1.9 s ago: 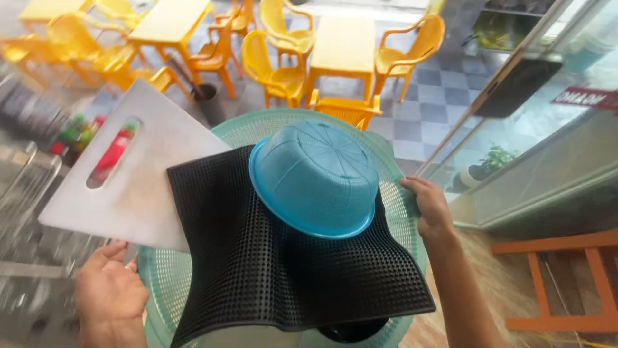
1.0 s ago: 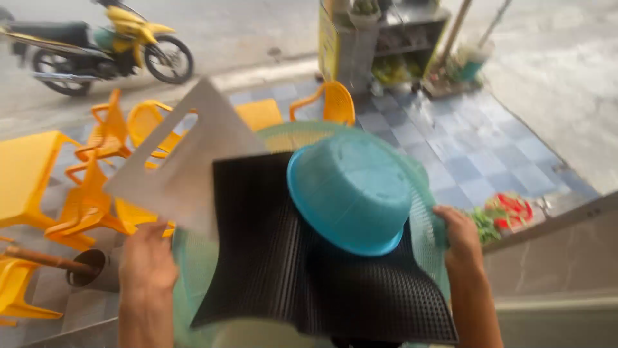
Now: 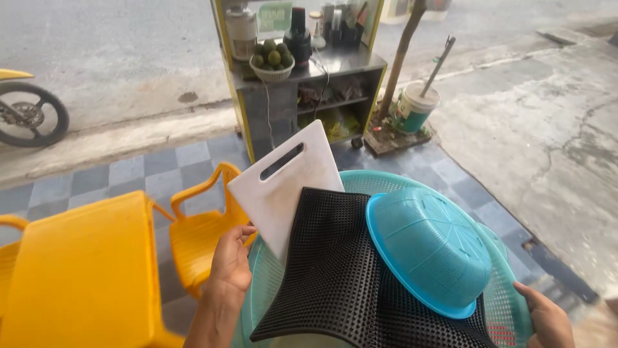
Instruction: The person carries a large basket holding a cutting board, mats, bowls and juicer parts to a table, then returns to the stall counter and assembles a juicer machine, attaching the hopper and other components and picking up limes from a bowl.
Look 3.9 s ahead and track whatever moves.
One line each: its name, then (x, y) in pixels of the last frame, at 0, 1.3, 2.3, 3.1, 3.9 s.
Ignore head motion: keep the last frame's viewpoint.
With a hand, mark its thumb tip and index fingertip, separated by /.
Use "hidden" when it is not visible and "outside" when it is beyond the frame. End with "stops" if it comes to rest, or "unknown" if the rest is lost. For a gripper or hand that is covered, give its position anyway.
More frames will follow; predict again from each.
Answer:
large teal plastic basket: (386, 290) (356, 41) (352, 63) (347, 67) (359, 29)
small blue colander: (429, 251) (363, 26) (338, 47) (335, 48) (344, 12)
black rubber mat: (367, 295) (358, 40) (360, 53) (356, 50) (356, 50)
white cutting board: (287, 189) outside (326, 28) (332, 13) (332, 13)
left hand: (250, 228)/(258, 221) (298, 32)/(295, 33) (330, 71)/(327, 78) (331, 45)/(319, 36) outside
right hand: (520, 283)/(506, 283) (398, 22)/(397, 26) (358, 27)/(357, 32) (357, 33)/(354, 30) (369, 16)/outside

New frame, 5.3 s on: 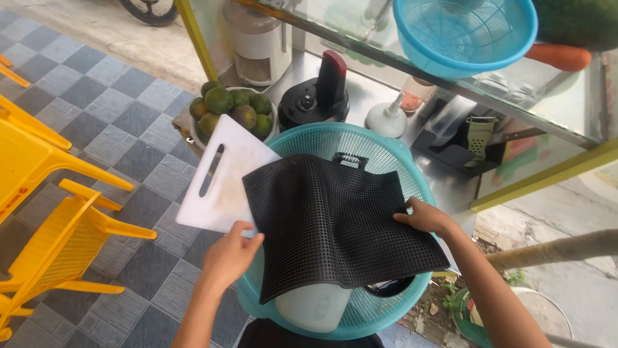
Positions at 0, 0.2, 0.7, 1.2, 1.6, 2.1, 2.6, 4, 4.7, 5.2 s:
large teal plastic basket: (333, 230) (333, 230) (333, 230) (333, 230) (333, 230) (333, 230) (333, 232) (301, 227) (301, 234) (284, 240)
black rubber mat: (338, 224) (338, 223) (341, 234) (370, 225) (412, 225) (547, 220) (476, 207) (430, 209) (415, 211) (415, 211)
white cutting board: (227, 179) (227, 179) (227, 179) (227, 179) (227, 179) (227, 179) (227, 179) (227, 179) (179, 206) (233, 177)
clear juicer bowl: hidden hidden hidden (324, 231) (324, 231) (324, 231) (324, 231) (298, 233) (282, 247) (279, 247)
black juicer brush frame: (350, 162) (350, 162) (350, 162) (350, 162) (350, 162) (350, 162) (350, 162) (320, 175) (301, 187) (304, 181)
left hand: (259, 236)/(248, 230) (274, 237)/(254, 226) (266, 235)/(268, 227) (404, 242)/(398, 225) (224, 173)/(216, 157) (196, 192)/(147, 198) (246, 221)/(230, 204) (208, 256)/(195, 229) (212, 247)/(202, 221) (206, 245)/(170, 209)
right hand: (395, 216)/(404, 207) (403, 203)/(414, 198) (409, 205)/(393, 191) (379, 181)/(383, 201) (447, 187)/(435, 186) (569, 204)/(565, 213) (489, 192)/(492, 203) (461, 204)/(472, 197) (165, 202)/(183, 148) (276, 136)/(270, 88)

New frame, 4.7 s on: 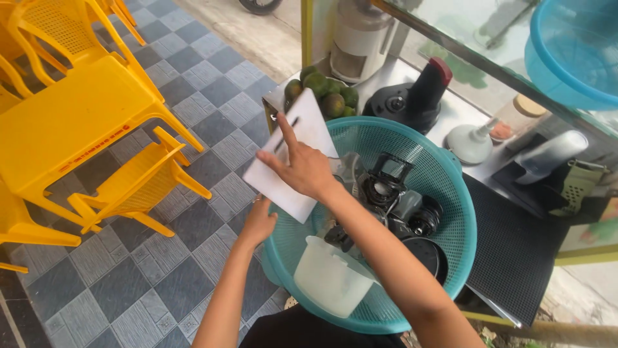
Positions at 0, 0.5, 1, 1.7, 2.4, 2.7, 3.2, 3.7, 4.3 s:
large teal plastic basket: (368, 224) (358, 224) (359, 217) (347, 214) (332, 215) (336, 224) (292, 203) (199, 153) (121, 93)
white cutting board: (293, 158) (353, 145) outside (505, 217) (484, 225) stops
clear juicer bowl: (350, 230) (354, 226) (359, 218) (350, 215) (327, 216) (325, 226) (261, 211) (151, 147) (67, 71)
black juicer brush frame: (386, 178) (389, 174) (391, 171) (376, 168) (352, 167) (349, 173) (280, 150) (171, 99) (79, 47)
left hand: (276, 214)/(273, 189) (274, 210)/(253, 169) (277, 210)/(277, 202) (261, 222)/(263, 208) (244, 224)/(246, 217) (244, 228)/(246, 219) (170, 226)/(171, 212) (95, 192)/(88, 179) (41, 137)/(42, 142)
right hand: (266, 157)/(291, 115) (393, 119)/(396, 74) outside (471, 185)/(493, 170) (445, 209)/(430, 221) (443, 213)/(437, 222) (403, 171)/(404, 178) (276, 96)/(280, 104) (166, 34)/(173, 41)

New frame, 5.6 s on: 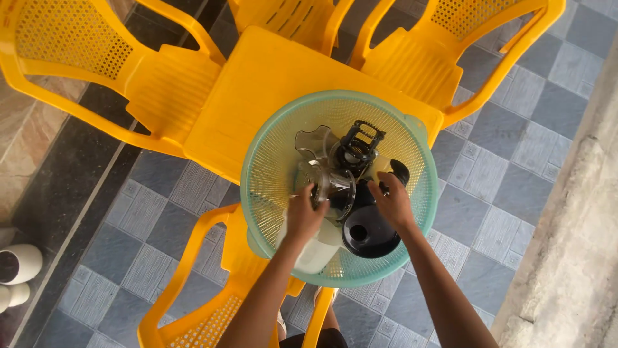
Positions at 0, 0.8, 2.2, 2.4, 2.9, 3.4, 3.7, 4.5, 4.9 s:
clear juicer bowl: (328, 189) (311, 196) hidden outside outside outside outside outside outside
left hand: (323, 202)/(308, 181) (275, 225)/(279, 209) outside outside outside outside outside outside outside

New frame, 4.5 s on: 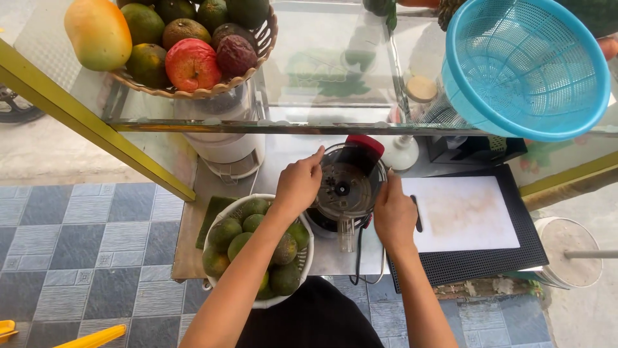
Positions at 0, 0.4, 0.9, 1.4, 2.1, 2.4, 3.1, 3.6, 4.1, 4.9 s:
left hand: (318, 168)/(323, 149) (316, 169)/(319, 148) (273, 181)/(272, 169) outside outside outside outside outside outside outside
right hand: (384, 183)/(387, 173) (379, 184)/(383, 174) (351, 176)/(360, 159) (43, 304)/(33, 290) outside outside outside outside outside outside

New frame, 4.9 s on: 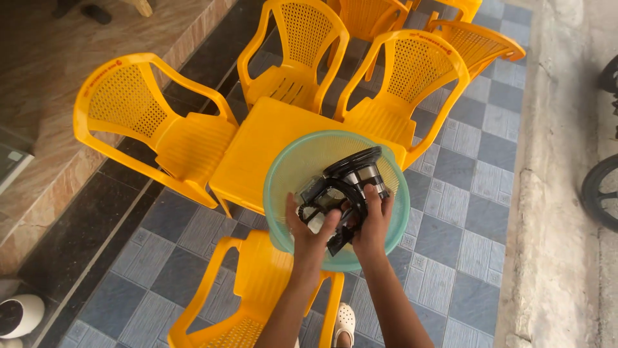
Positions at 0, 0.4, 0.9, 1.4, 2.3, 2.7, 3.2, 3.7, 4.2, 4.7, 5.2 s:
black juicer brush frame: (328, 208) (299, 259) (378, 345) outside hidden hidden hidden hidden hidden hidden hidden
black and steel juicer strainer: (359, 174) (323, 234) (395, 337) outside hidden hidden hidden hidden hidden hidden hidden
left hand: (324, 212)/(298, 195) (270, 240)/(294, 220) (356, 288)/(385, 299) outside unknown
right hand: (371, 188)/(370, 187) (324, 265)/(346, 238) outside/(493, 338) outside unknown

